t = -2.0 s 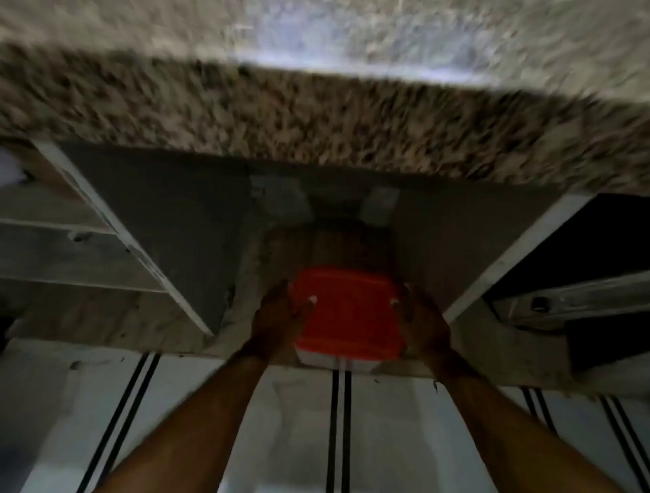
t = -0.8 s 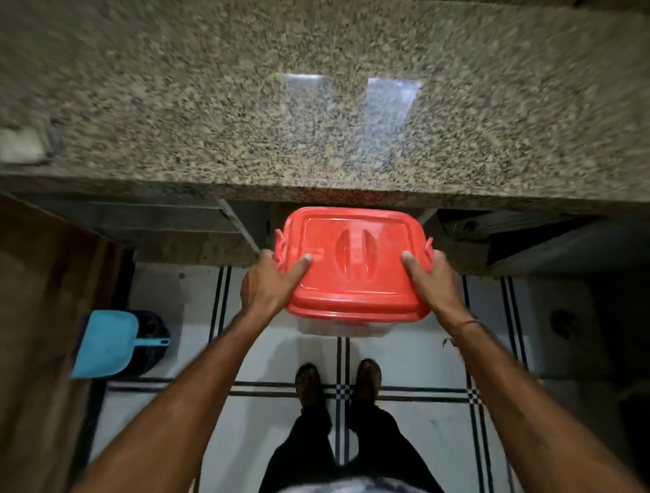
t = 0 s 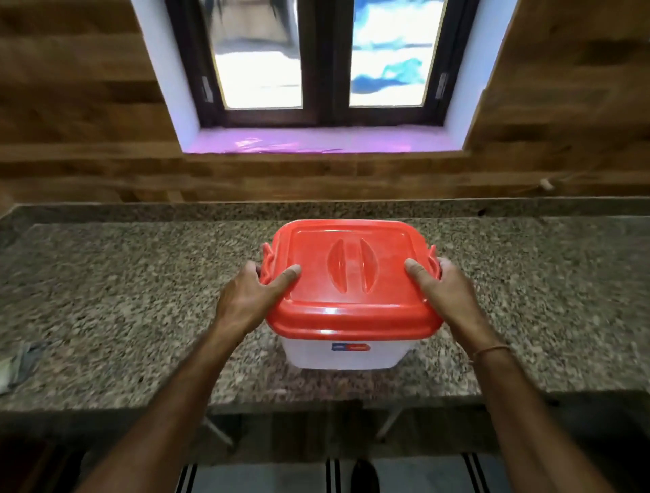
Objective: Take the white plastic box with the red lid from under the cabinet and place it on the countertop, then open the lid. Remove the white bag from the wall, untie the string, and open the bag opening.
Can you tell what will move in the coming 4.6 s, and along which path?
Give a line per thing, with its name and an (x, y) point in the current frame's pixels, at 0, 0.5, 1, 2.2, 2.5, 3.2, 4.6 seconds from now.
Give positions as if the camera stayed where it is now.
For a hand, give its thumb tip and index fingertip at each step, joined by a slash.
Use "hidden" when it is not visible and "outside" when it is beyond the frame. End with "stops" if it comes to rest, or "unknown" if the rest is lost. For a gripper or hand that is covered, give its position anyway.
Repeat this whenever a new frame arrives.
translucent white plastic box: (348, 335) (351, 286) (335, 265) stops
red plastic lid: (351, 274) (348, 244) (338, 256) (373, 211) (474, 230) (451, 302) hidden
left hand: (299, 263)/(269, 272) (288, 224)/(290, 258) (267, 255)/(280, 275) (326, 191)/(295, 188) (426, 212)/(393, 196) (456, 249)/(411, 222) (43, 178)/outside
right hand: (405, 256)/(417, 260) (405, 222)/(407, 244) (413, 239)/(401, 257) (431, 215)/(437, 217) (518, 241)/(515, 241) (485, 302)/(497, 297) (103, 138)/(111, 128)

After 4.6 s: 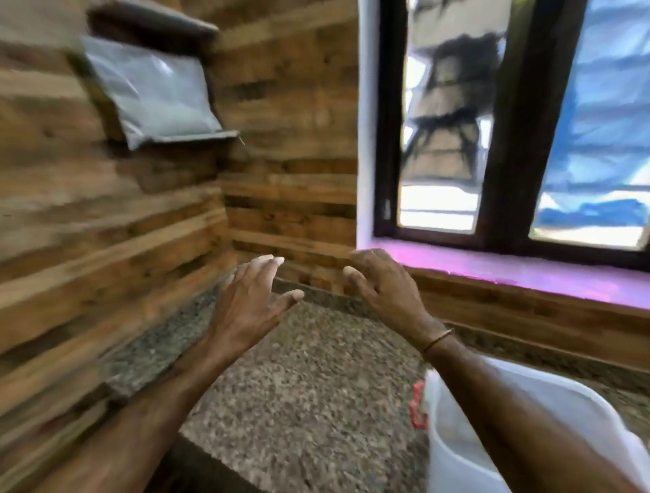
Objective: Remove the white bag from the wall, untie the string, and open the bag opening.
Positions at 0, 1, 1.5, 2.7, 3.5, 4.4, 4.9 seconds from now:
white plastic zip bag: (154, 94) (154, 94) (150, 109) (244, 200) (294, 406) (285, 394) (288, 392)
left hand: (305, 290)/(281, 259) (148, 68)/(128, 42) (144, 63)/(131, 53) (226, 149)/(208, 157) (265, 375)/(249, 378) (223, 352)/(223, 352) (224, 379)/(223, 377)
right hand: (347, 268)/(350, 258) (182, 78)/(190, 75) (164, 65)/(155, 48) (276, 149)/(297, 157) (327, 362)/(328, 371) (218, 376)/(224, 368) (224, 368)/(229, 378)

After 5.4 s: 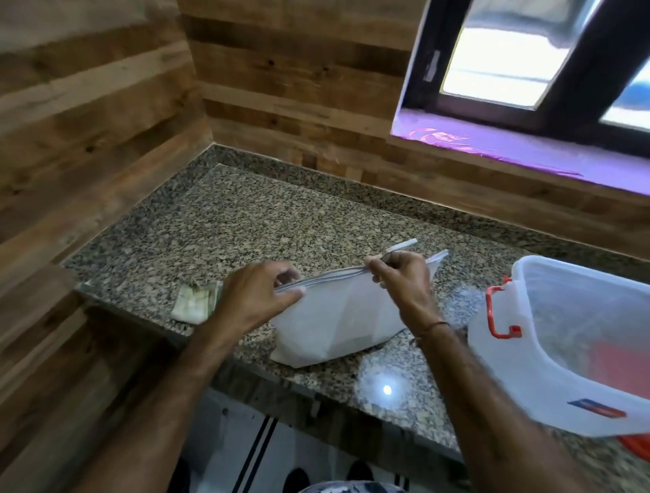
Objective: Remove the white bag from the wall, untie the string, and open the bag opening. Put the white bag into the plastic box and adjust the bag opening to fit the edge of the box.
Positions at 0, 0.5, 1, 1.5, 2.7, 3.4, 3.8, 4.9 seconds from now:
white plastic zip bag: (343, 315) (364, 314) (376, 307) (366, 309) (345, 304) (347, 315) (348, 329) (339, 331)
left hand: (308, 289)/(300, 281) (394, 274)/(373, 270) (408, 266)/(391, 272) (312, 294)/(298, 289) (271, 285)/(276, 299) (262, 285)/(274, 298) (269, 322)/(276, 310) (298, 319)/(298, 325)
right hand: (367, 259)/(371, 271) (423, 246)/(432, 266) (453, 241)/(451, 252) (438, 256)/(437, 263) (427, 285)/(424, 298) (440, 287)/(428, 304) (426, 326)/(417, 302) (384, 319)/(395, 322)

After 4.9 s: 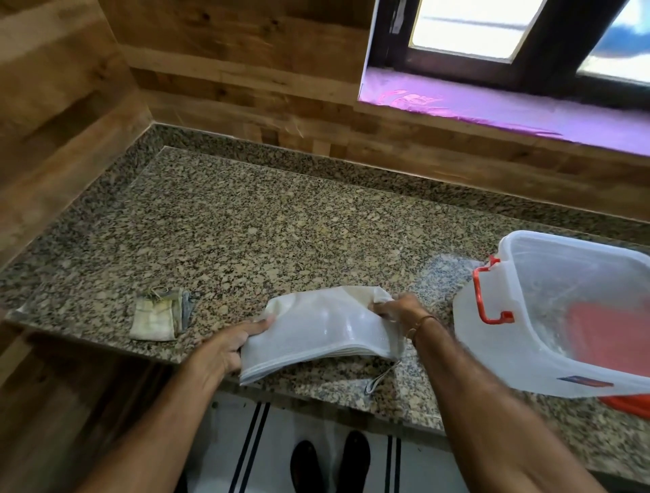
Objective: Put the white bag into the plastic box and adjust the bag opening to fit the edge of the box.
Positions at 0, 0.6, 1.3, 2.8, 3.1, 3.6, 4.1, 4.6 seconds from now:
white plastic zip bag: (323, 327) (411, 208) (615, 268) (618, 282) (616, 282) (642, 275) outside outside
left hand: (276, 324)/(278, 327) (346, 186)/(347, 190) (586, 264)/(565, 255) (582, 262)/(573, 244) (562, 258)/(556, 241) (554, 251)/(563, 235) (557, 242)/(570, 222) (572, 236)/(564, 221)
right hand: (369, 309)/(381, 310) (492, 182)/(494, 182) outside outside outside outside outside outside

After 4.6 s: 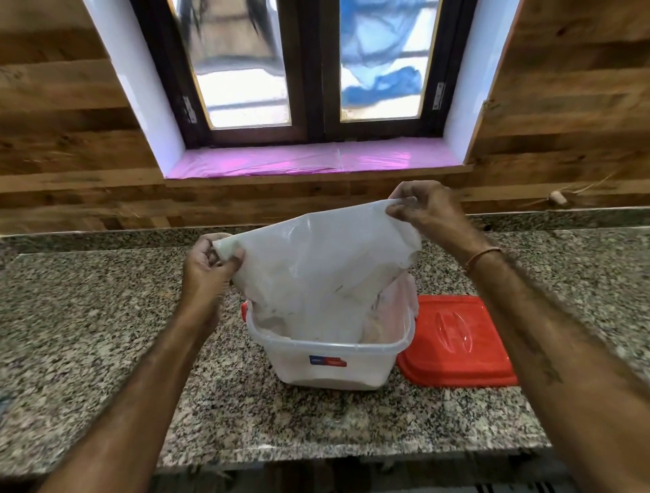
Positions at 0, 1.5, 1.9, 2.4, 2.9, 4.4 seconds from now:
white plastic zip bag: (325, 269) (325, 275) (323, 271) (326, 274) (321, 278) (315, 280)
left hand: (244, 250)/(235, 241) (335, 194)/(332, 197) (356, 175)/(350, 180) (350, 186)/(348, 191) (343, 211)/(330, 215) (321, 238)/(295, 237)
right hand: (386, 208)/(389, 207) (393, 241)/(391, 240) (382, 236)/(390, 248) (380, 240)/(383, 248) (377, 233)/(392, 209) (361, 236)/(360, 239)

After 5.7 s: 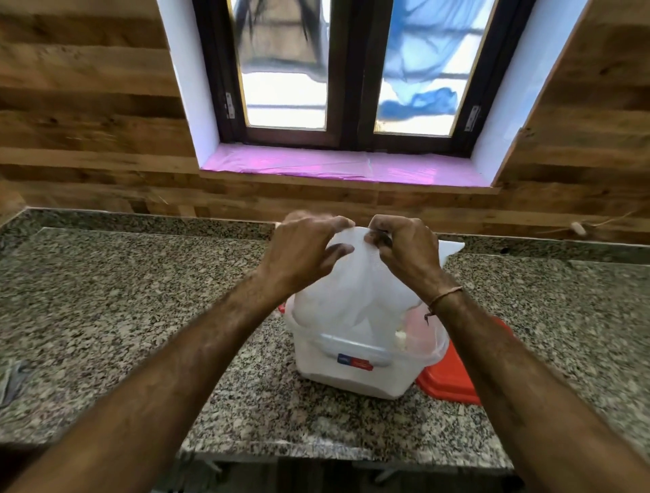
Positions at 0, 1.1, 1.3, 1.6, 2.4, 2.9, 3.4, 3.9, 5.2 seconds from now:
white plastic zip bag: (357, 290) (354, 282) (354, 287) (350, 279) (362, 262) (362, 266) (365, 256) (359, 238) (168, 320)
left hand: (352, 245)/(351, 212) (352, 278)/(304, 228) (354, 265)/(330, 244) (312, 258)/(311, 248) (309, 228)/(301, 223) (307, 256)/(303, 250) (313, 259)/(300, 248) (290, 241)/(287, 241) (107, 344)/(93, 339)
right hand: (376, 241)/(369, 242) (358, 216)/(366, 224) (350, 221)/(354, 227) (396, 212)/(429, 187) (433, 276)/(432, 265) (427, 278)/(428, 275) (440, 260)/(436, 254) (432, 229)/(434, 234) (233, 316)/(244, 315)

